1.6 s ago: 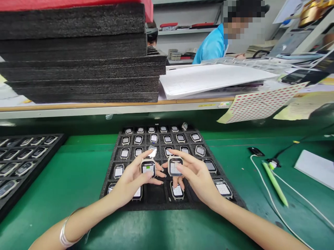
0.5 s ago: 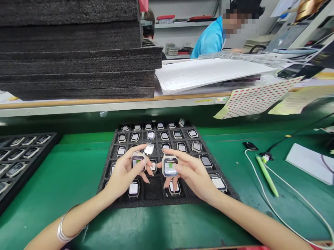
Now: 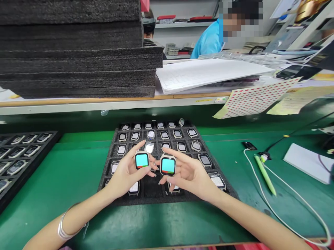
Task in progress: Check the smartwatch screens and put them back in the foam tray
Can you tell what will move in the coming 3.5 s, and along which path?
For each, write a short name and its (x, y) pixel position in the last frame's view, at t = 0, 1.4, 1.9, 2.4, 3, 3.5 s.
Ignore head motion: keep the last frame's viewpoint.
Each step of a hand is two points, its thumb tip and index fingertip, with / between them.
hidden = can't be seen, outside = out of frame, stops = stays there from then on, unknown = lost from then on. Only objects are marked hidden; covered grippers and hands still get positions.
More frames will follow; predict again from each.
silver square smartwatch: (142, 160) (157, 193) (150, 188) stops
silver square smartwatch: (168, 165) (195, 186) (192, 187) stops
silver square smartwatch: (174, 187) (174, 187) (182, 190) (174, 180) (144, 150) (150, 156)
silver square smartwatch: (217, 182) hidden (222, 186) (238, 178) (174, 146) (179, 152)
left hand: (152, 166)/(147, 140) (161, 193)/(167, 182) (180, 197)/(177, 179) (176, 190)/(177, 171) (147, 151)/(151, 142) (152, 157)/(157, 145)
right hand: (167, 178)/(162, 147) (204, 193)/(202, 184) (229, 196)/(220, 185) (247, 193)/(221, 165) (175, 148)/(170, 132) (182, 145)/(171, 141)

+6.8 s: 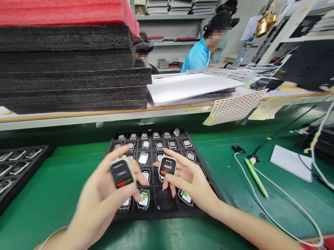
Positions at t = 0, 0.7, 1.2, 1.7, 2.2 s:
silver square smartwatch: (123, 174) (143, 172) (142, 170) (140, 167) (137, 168)
left hand: (133, 180)/(126, 153) (149, 181)/(150, 152) (147, 168)/(148, 150) (150, 171)/(145, 146) (144, 164)/(145, 150)
right hand: (166, 173)/(163, 147) (167, 163)/(164, 147) (168, 169)/(162, 148) (169, 166)/(161, 150) (166, 177)/(160, 152)

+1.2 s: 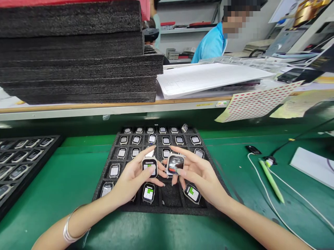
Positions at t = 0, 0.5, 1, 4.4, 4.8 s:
silver square smartwatch: (149, 167) (147, 164) (144, 164) (173, 191) (173, 191)
silver square smartwatch: (175, 165) (175, 165) (172, 167) (217, 186) (217, 186)
right hand: (177, 168)/(171, 146) (179, 166)/(170, 147) (175, 177)/(168, 149) (139, 215)/(137, 213) (147, 213)/(145, 212)

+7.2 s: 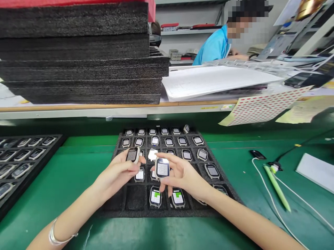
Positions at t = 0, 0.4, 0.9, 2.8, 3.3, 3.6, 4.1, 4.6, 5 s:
silver square smartwatch: (133, 156) (142, 162) (138, 164) hidden hidden hidden (144, 174) (143, 171) (142, 169)
silver square smartwatch: (162, 168) (172, 169) (171, 169) hidden hidden (169, 179) (174, 171) (174, 170) (171, 170)
left hand: (141, 165)/(141, 156) (144, 167)/(150, 157) (143, 157)/(148, 155) unknown
right hand: (162, 181)/(156, 154) (169, 164)/(162, 155) (173, 161)/(164, 154) unknown

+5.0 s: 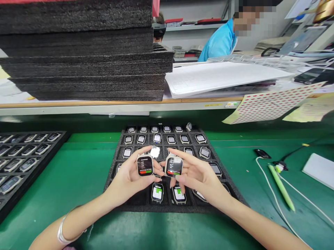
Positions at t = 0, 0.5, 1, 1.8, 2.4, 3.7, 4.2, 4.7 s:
silver square smartwatch: (145, 165) (142, 164) (141, 163) (142, 164) (125, 175) hidden hidden (112, 195)
silver square smartwatch: (174, 166) (176, 170) (173, 171) (172, 171) (145, 183) hidden hidden (136, 190)
silver square smartwatch: (119, 168) hidden hidden hidden hidden hidden hidden (105, 155)
left hand: (157, 175)/(154, 147) (151, 164)/(153, 151) (149, 167)/(151, 148) (150, 168)/(152, 149) (136, 188)/(132, 152) (118, 164)/(120, 156) unknown
right hand: (175, 175)/(168, 148) (178, 166)/(168, 153) (175, 180)/(167, 153) (173, 182)/(167, 153) (147, 193)/(138, 174) unknown

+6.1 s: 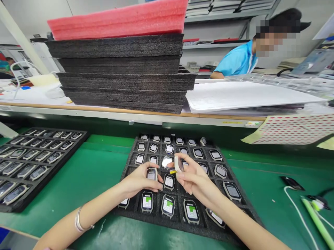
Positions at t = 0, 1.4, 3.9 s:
silver square smartwatch: (177, 165) (184, 173) hidden
left hand: (164, 187)/(161, 168) (158, 171)/(165, 165) unknown
right hand: (177, 173)/(176, 155) (190, 164)/(181, 162) unknown

